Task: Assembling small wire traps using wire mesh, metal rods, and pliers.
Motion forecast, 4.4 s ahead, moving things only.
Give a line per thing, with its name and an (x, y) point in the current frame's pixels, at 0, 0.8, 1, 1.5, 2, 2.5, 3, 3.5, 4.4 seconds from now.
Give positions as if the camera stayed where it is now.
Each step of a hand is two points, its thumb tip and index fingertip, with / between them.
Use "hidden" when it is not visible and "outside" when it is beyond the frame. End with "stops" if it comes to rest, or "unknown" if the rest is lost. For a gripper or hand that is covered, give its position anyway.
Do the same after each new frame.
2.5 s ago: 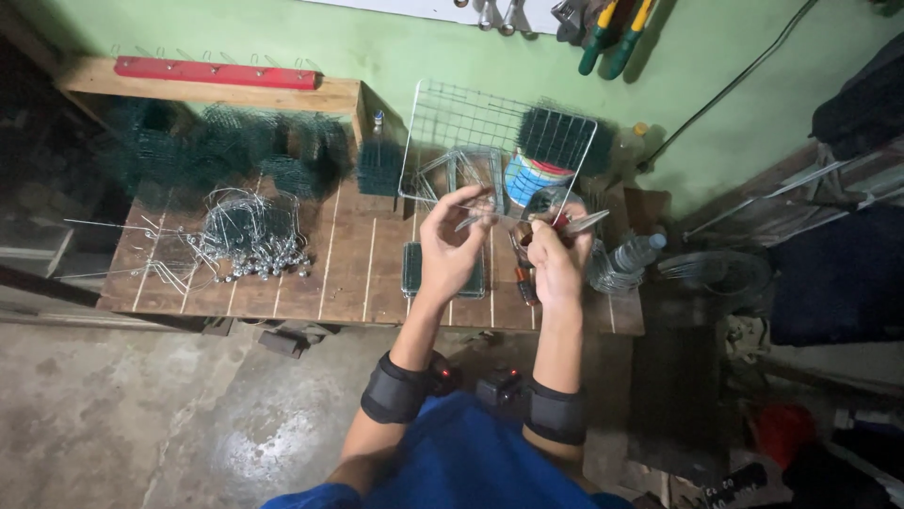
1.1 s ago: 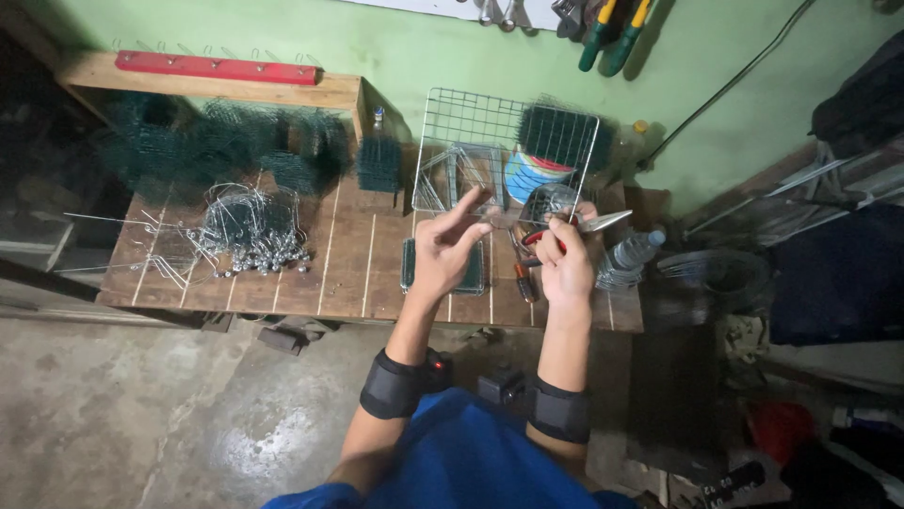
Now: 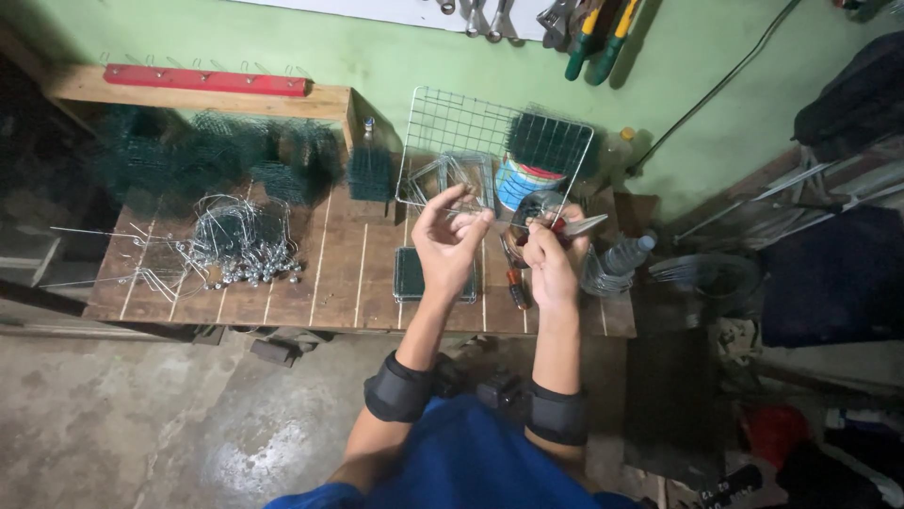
wire-framed mesh panel: (493, 160) (504, 164) (506, 164) (524, 170) (536, 168) (544, 169) (549, 168) (536, 174) (536, 168)
red-handled pliers: (571, 229) (548, 228) (553, 228) (562, 230) (574, 228) (595, 223) (589, 223) stops
left hand: (486, 217)/(464, 188) (479, 214)/(479, 187) (481, 215)/(482, 187) (495, 221)/(496, 194) (491, 224)/(481, 191) (490, 237)/(488, 192) (480, 220)/(479, 209) (482, 218)/(462, 219) (462, 221)/(465, 188)
right hand: (535, 227)/(553, 217) (513, 219)/(540, 198) (513, 221)/(540, 193) (526, 220)/(542, 207) (535, 220)/(555, 204) (561, 218)/(573, 205) (551, 221)/(568, 205) (542, 223)/(559, 211) (546, 223)/(563, 211)

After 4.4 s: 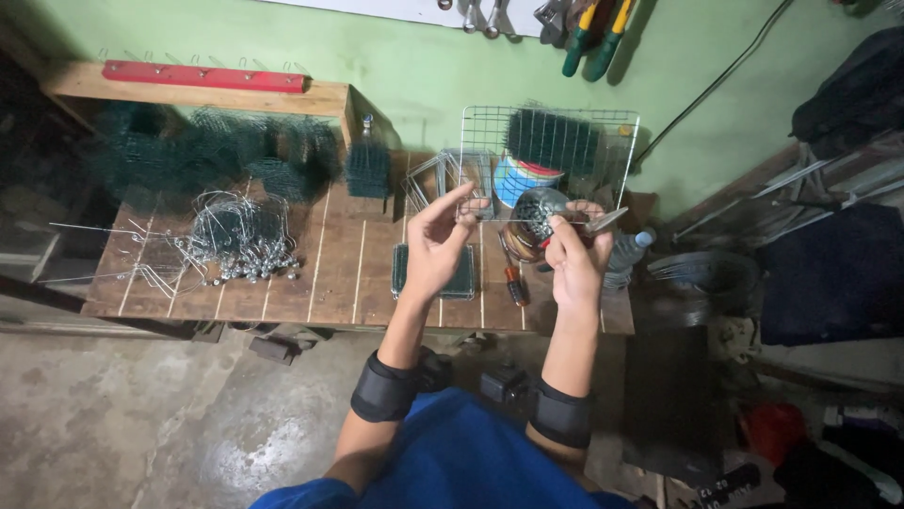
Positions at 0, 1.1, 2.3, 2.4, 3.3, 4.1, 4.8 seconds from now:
wire-framed mesh panel: (545, 165) (529, 165) (534, 173) (533, 175) (526, 179) (505, 173) (504, 168)
red-handled pliers: (592, 226) (607, 230) (615, 233) (615, 234) (611, 237) (589, 226) (590, 221)
left hand: (470, 217)/(473, 184) (442, 198)/(446, 172) (445, 204)/(448, 177) (443, 208)/(450, 179) (449, 207)/(443, 185) (426, 198)/(426, 175) (404, 202)/(423, 173)
right hand: (554, 221)/(572, 209) (596, 207)/(590, 196) (602, 212)/(596, 201) (602, 212)/(597, 200) (595, 215)/(593, 205) (571, 211)/(563, 205) (576, 203)/(564, 198)

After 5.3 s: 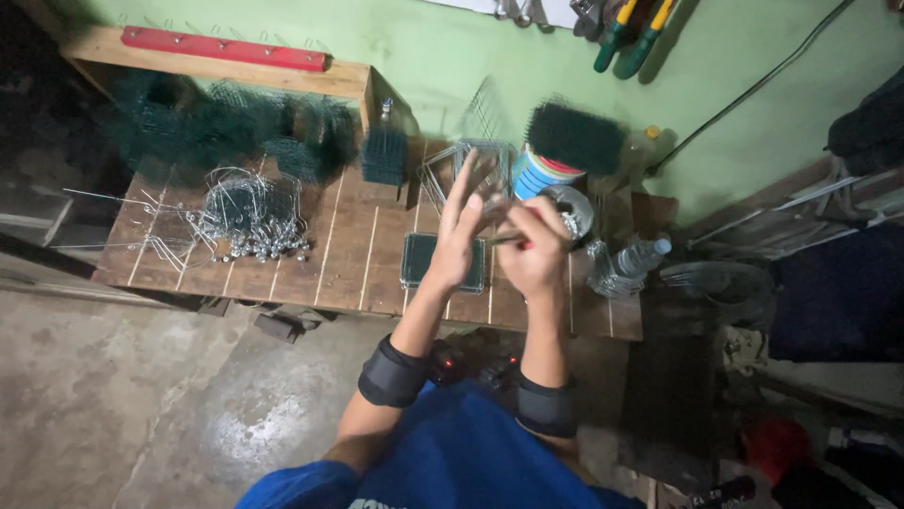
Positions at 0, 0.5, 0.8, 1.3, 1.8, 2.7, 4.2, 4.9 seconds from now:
wire-framed mesh panel: (484, 148) (461, 153) (441, 168) (425, 203) (428, 248) (432, 257) (443, 254) (444, 258)
red-handled pliers: (517, 239) (523, 218) (526, 207) (509, 229) (473, 268) (471, 278) stops
left hand: (475, 196)/(472, 152) (406, 180)/(419, 156) (385, 181)/(398, 163) (386, 224)/(356, 191) (403, 280)/(383, 235) (405, 283)/(388, 249) (413, 281)/(417, 235) (419, 284)/(413, 253)
right hand: (505, 219)/(499, 201) (557, 192)/(562, 176) (525, 189)/(525, 181) (488, 226)/(489, 226) (464, 268)/(470, 271) (465, 278)/(477, 265) (462, 277)/(486, 258) (467, 277)/(487, 261)

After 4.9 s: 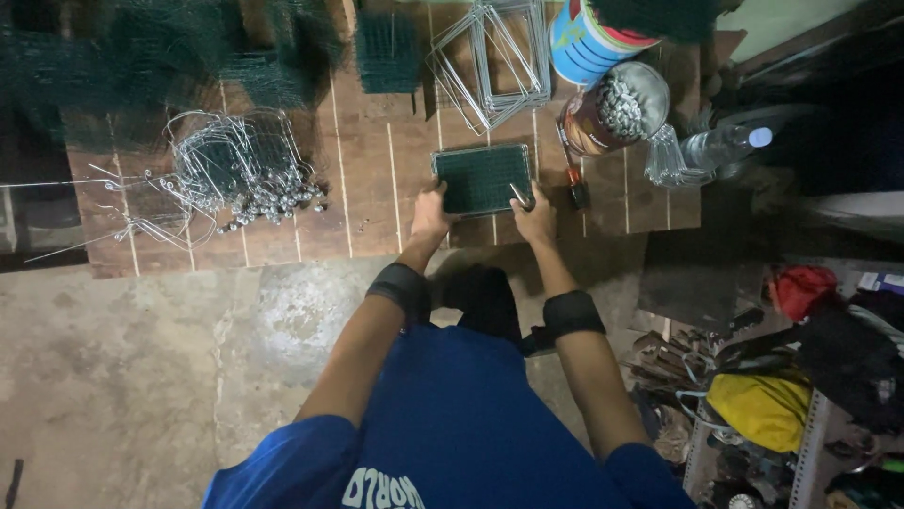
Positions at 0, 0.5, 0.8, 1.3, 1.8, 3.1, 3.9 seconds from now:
red-handled pliers: (524, 201) (524, 204) (523, 206) (527, 209) (549, 209) (626, 206) hidden
left hand: (456, 218)/(443, 181) (460, 219)/(445, 184) (453, 217)/(446, 189) (452, 207)/(447, 192) (459, 214)/(468, 198) (481, 219)/(471, 200) (489, 149)/(482, 136)
right hand: (512, 202)/(533, 177) (512, 205)/(535, 180) (511, 208)/(533, 185) (516, 211)/(537, 187) (539, 231)/(549, 191) (624, 218)/(623, 210) (511, 123)/(518, 99)

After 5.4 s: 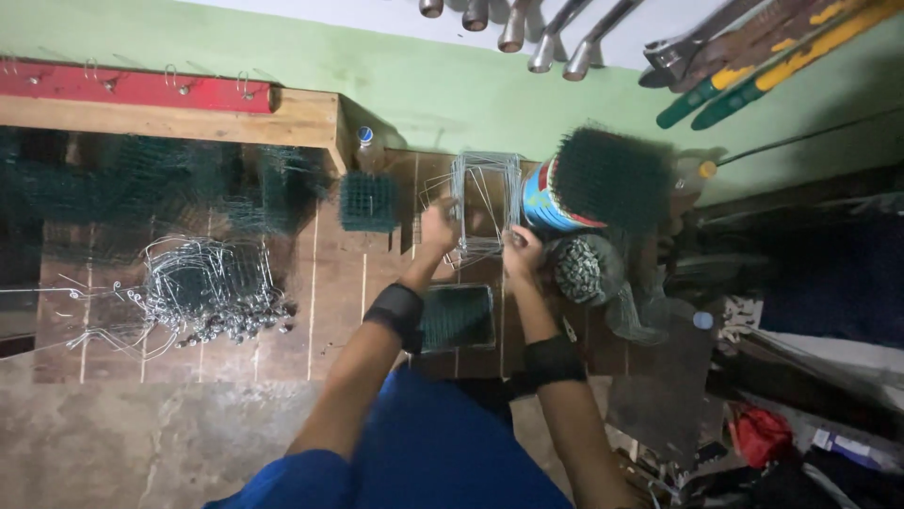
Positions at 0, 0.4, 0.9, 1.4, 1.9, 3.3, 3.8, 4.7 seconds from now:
rectangular wire frame: (483, 208) (479, 188) (566, 211) (646, 234) (488, 210) (516, 178) (504, 177) (393, 238)
green wire mesh sheet: (612, 178) (612, 178) (612, 178) (612, 178) (610, 158) (614, 150) (601, 139) (534, 175)
left hand: (463, 222)/(454, 200) (446, 229)/(446, 199) (499, 250)/(506, 217) (606, 250)/(592, 220) (473, 241)/(475, 211) (560, 180)/(549, 179) (537, 173)/(537, 176) (468, 246)/(467, 235)
right hand: (503, 231)/(511, 225) (509, 232)/(511, 219) (568, 248)/(556, 234) (661, 270)/(638, 265) (584, 191)/(597, 165) (651, 161)/(648, 135) (686, 167)/(683, 138) (600, 201)/(617, 158)

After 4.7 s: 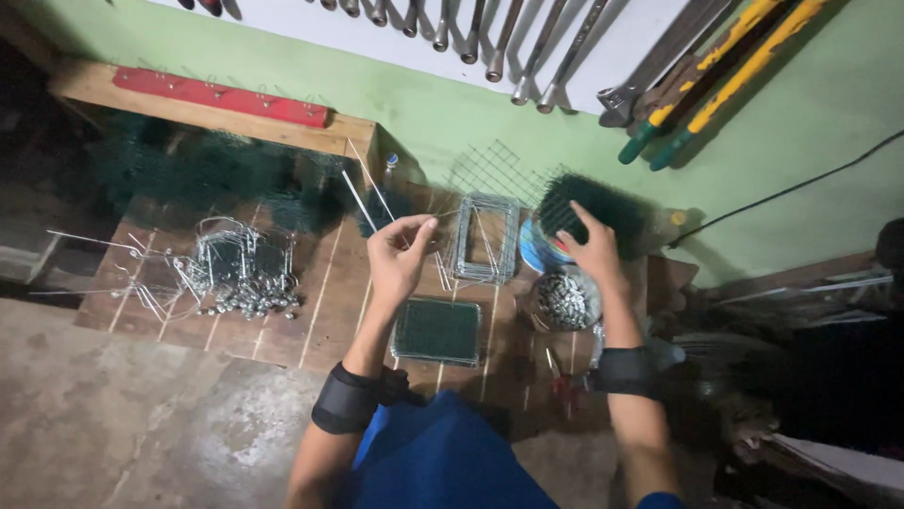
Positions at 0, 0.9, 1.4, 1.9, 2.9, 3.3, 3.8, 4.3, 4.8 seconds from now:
rectangular wire frame: (376, 202) (387, 256) (429, 277) (476, 284) (435, 241) (401, 247) (381, 217) (381, 198) (365, 216)
green wire mesh sheet: (501, 198) (512, 289) (472, 286) (426, 235) (431, 201) (420, 211) (401, 189) (398, 172) (376, 165)
left hand: (432, 223)/(434, 219) (409, 288)/(416, 284) (377, 327)/(378, 321) (314, 288)/(324, 285) (363, 263)/(363, 215) (337, 261)/(340, 212) (312, 235)/(324, 204) (293, 221)/(304, 187) (308, 258)/(278, 194)
right hand: (560, 233)/(574, 200) (436, 266)/(417, 263) (489, 315)/(483, 277) (573, 304)/(591, 269) (375, 163)/(377, 156) (350, 161)/(357, 159) (381, 195)/(396, 159) (449, 240)/(457, 218) (447, 262)/(454, 245)

